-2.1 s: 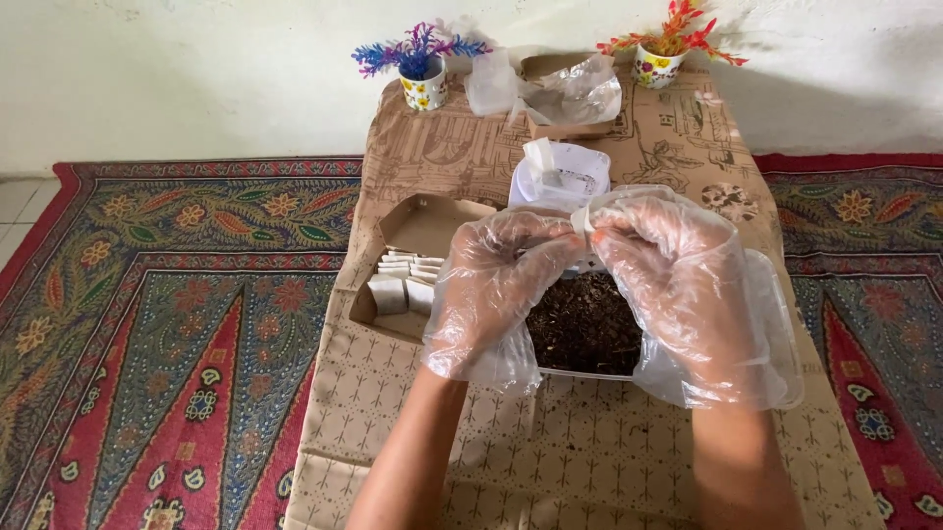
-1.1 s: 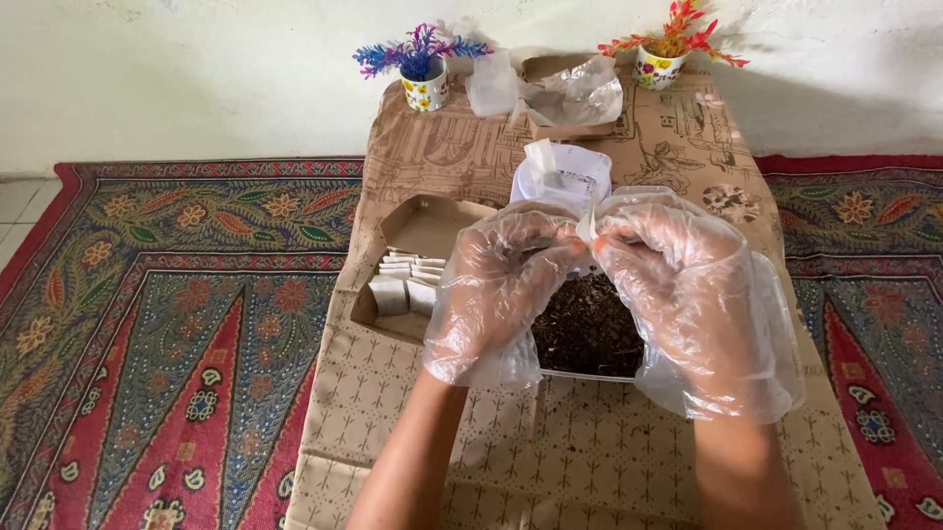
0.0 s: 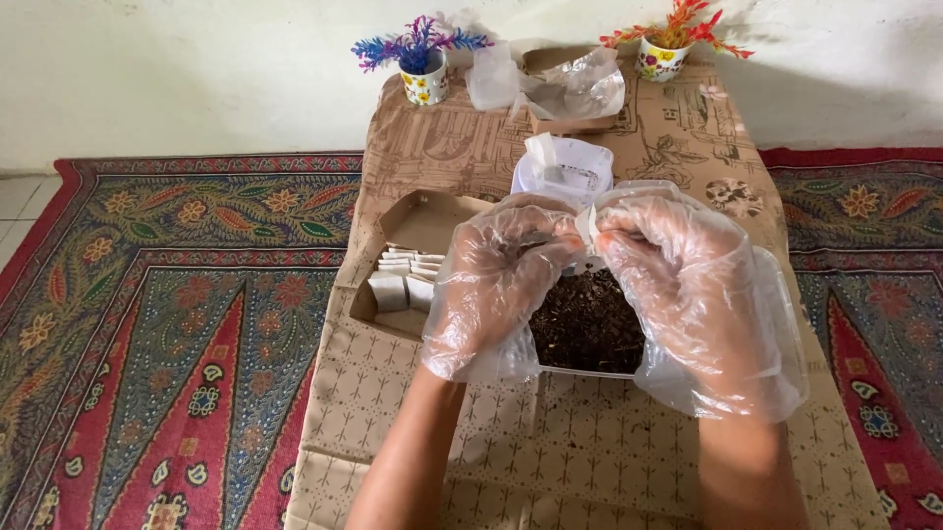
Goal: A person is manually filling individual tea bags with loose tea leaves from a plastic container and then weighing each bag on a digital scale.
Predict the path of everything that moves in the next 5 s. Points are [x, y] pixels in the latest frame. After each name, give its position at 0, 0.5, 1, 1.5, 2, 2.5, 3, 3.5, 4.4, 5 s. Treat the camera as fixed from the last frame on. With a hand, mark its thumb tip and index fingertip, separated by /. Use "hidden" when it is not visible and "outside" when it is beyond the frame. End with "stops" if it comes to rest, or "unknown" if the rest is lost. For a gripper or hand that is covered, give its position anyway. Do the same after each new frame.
white paper tea bag: [586, 225] [596, 224] [586, 225] [589, 223] [597, 220] [608, 231] [595, 248] [592, 228] [606, 220] [614, 212]
left hand: [575, 242]/[583, 241] [579, 243]/[588, 238] [590, 254]/[585, 248] [577, 241]/[577, 241] [589, 240]/[585, 238] [572, 240]/[559, 161] [593, 263]/[595, 193] [560, 244]/[547, 242] [567, 246]/[590, 240] [586, 247]/[600, 232]
right hand: [597, 239]/[591, 231] [597, 236]/[598, 235] [599, 234]/[598, 233] [603, 233]/[602, 239] [596, 233]/[604, 225] [627, 238]/[613, 241] [622, 238]/[616, 250] [627, 249]/[608, 228] [597, 240]/[593, 224] [609, 240]/[625, 222]

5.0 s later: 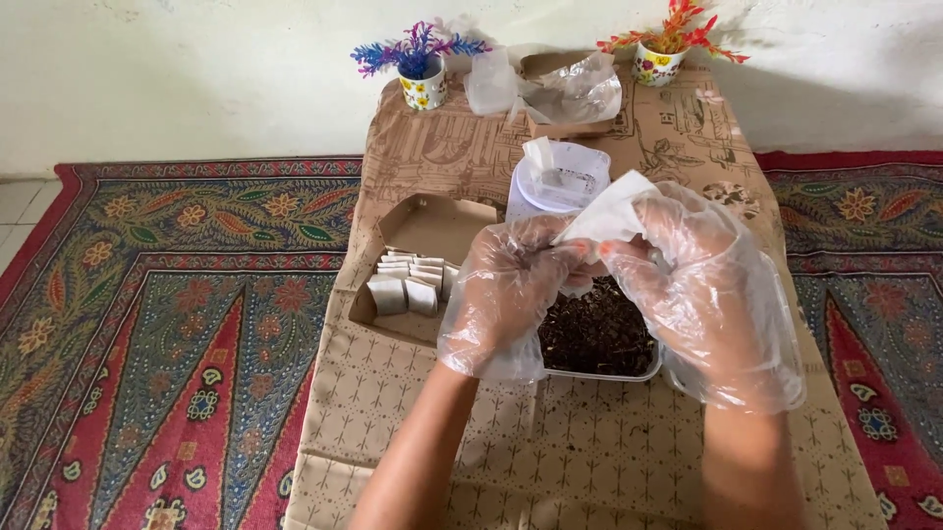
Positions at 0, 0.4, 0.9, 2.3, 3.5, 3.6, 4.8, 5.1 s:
white paper tea bag: [610, 213] [618, 215] [599, 225] [501, 164] [499, 162] stops
left hand: [583, 248]/[596, 234] [575, 239]/[596, 233] [574, 234]/[589, 229] [481, 189]/[489, 184] [476, 190]/[495, 176] [478, 189]/[493, 178] [471, 186]/[487, 172] [473, 184]/[485, 176]
right hand: [605, 241]/[621, 223] [612, 234]/[600, 237] [599, 249]/[615, 238] [564, 293]/[549, 273] [540, 323]/[547, 324] [576, 302]/[543, 314] [588, 299]/[555, 284] [527, 300]/[511, 291]

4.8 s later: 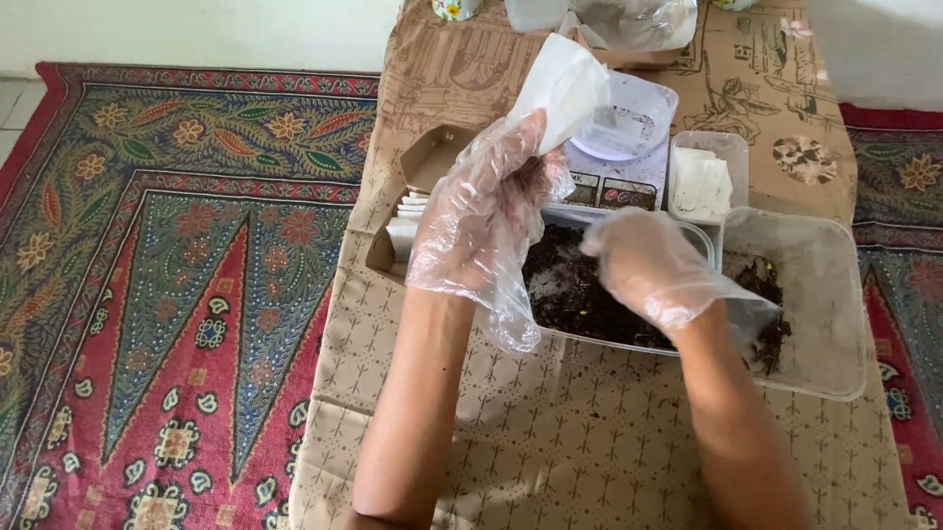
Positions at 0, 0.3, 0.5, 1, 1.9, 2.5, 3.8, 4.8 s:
right hand: [647, 271]/[606, 249] [569, 263]/[550, 251] [547, 264]/[544, 261] [598, 268]/[585, 270] [629, 247]/[605, 240] [606, 266]/[595, 269] [587, 278]/[574, 261] [585, 255]/[588, 256]

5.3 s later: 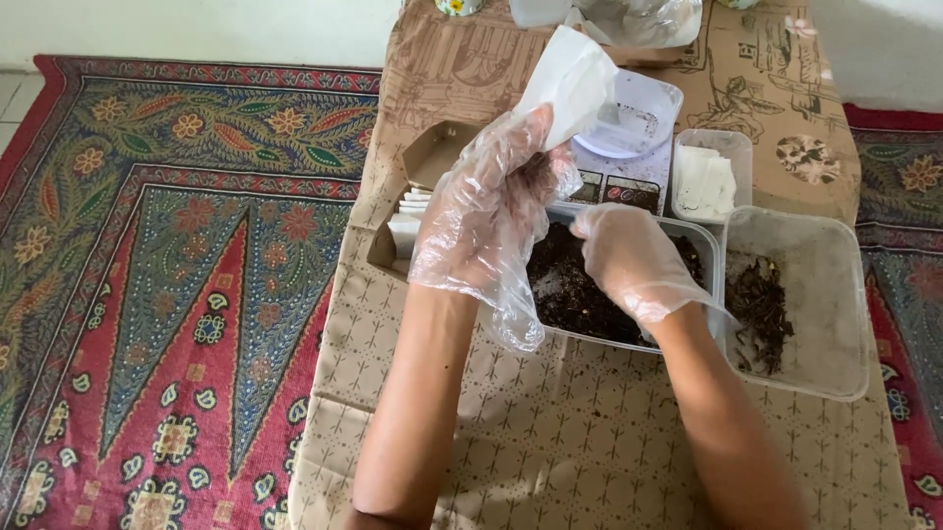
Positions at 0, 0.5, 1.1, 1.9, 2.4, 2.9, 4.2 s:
right hand: [622, 265]/[577, 238] [587, 250]/[572, 241] [596, 266]/[571, 239] [589, 253]/[583, 234] [585, 268]/[572, 250] [632, 270]/[632, 265] [566, 230]/[557, 222]

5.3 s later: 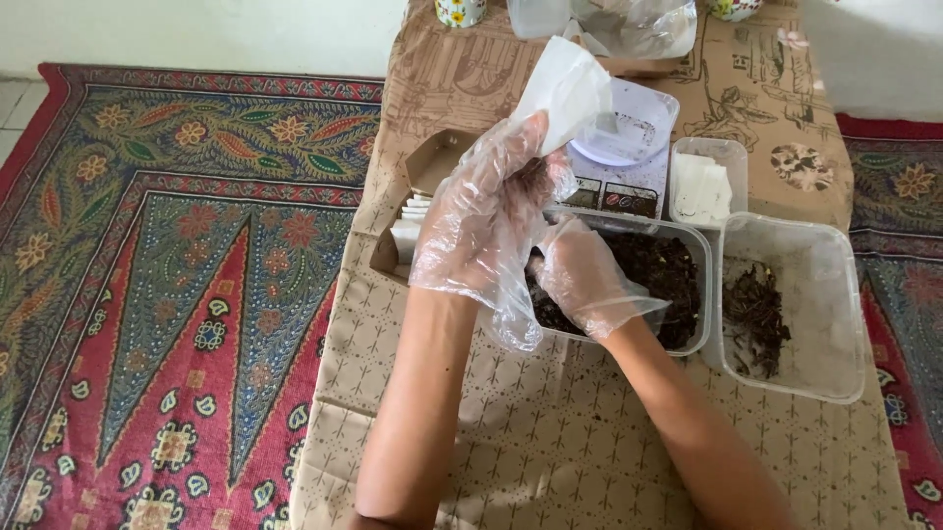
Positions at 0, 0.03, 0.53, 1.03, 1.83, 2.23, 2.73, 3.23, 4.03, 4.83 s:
white paper tea bag: [564, 94] [563, 94] [569, 94] [580, 106] [619, 197] [617, 221] [613, 230] [611, 237] [574, 197] [546, 183]
left hand: [536, 130]/[551, 112] [536, 129]/[551, 112] [543, 130]/[558, 117] [567, 130]/[570, 122] [608, 207]/[600, 203] [606, 230]/[604, 221] [601, 235]/[602, 227] [598, 240]/[596, 233] [553, 211]/[559, 205] [529, 194]/[538, 192]
right hand: [536, 259]/[556, 240] [532, 261]/[556, 239] [532, 267]/[555, 242] [557, 270]/[562, 262] [664, 212]/[672, 201] [669, 230]/[671, 206] [673, 240]/[663, 219] [664, 252]/[654, 225] [590, 259]/[583, 258] [529, 255]/[535, 253]

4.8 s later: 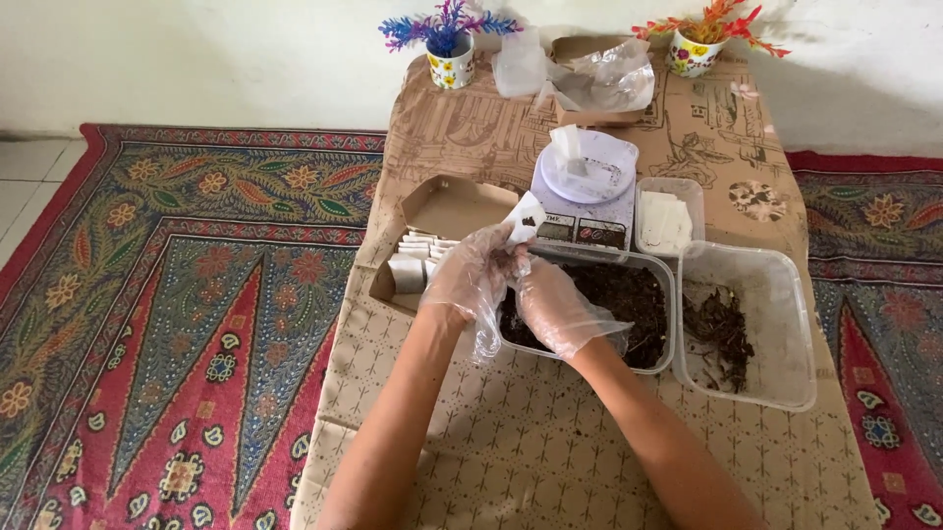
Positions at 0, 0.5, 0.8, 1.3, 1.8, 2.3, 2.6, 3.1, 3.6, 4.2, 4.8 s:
white paper tea bag: [525, 219] [549, 238] [565, 252] [570, 255] [563, 249] [582, 257] [595, 254] [601, 249] [594, 256] [604, 221] [612, 219]
left hand: [510, 229]/[519, 228] [535, 240]/[536, 240] [552, 252]/[551, 249] [555, 253]/[555, 253] [557, 246]/[560, 251] [564, 253]/[568, 255] [583, 275]/[584, 266] [571, 267]/[578, 266] [590, 281]/[594, 273] [609, 234]/[608, 231] [602, 224]/[598, 234]
right hand: [519, 286]/[525, 284] [589, 256]/[587, 238] [599, 252]/[593, 233] [602, 252]/[597, 243] [627, 276]/[612, 251] [586, 262]/[600, 238] [615, 240]/[623, 220] [593, 242]/[601, 223] [595, 248]/[606, 227] [608, 235]/[625, 230] [590, 260]/[578, 225]

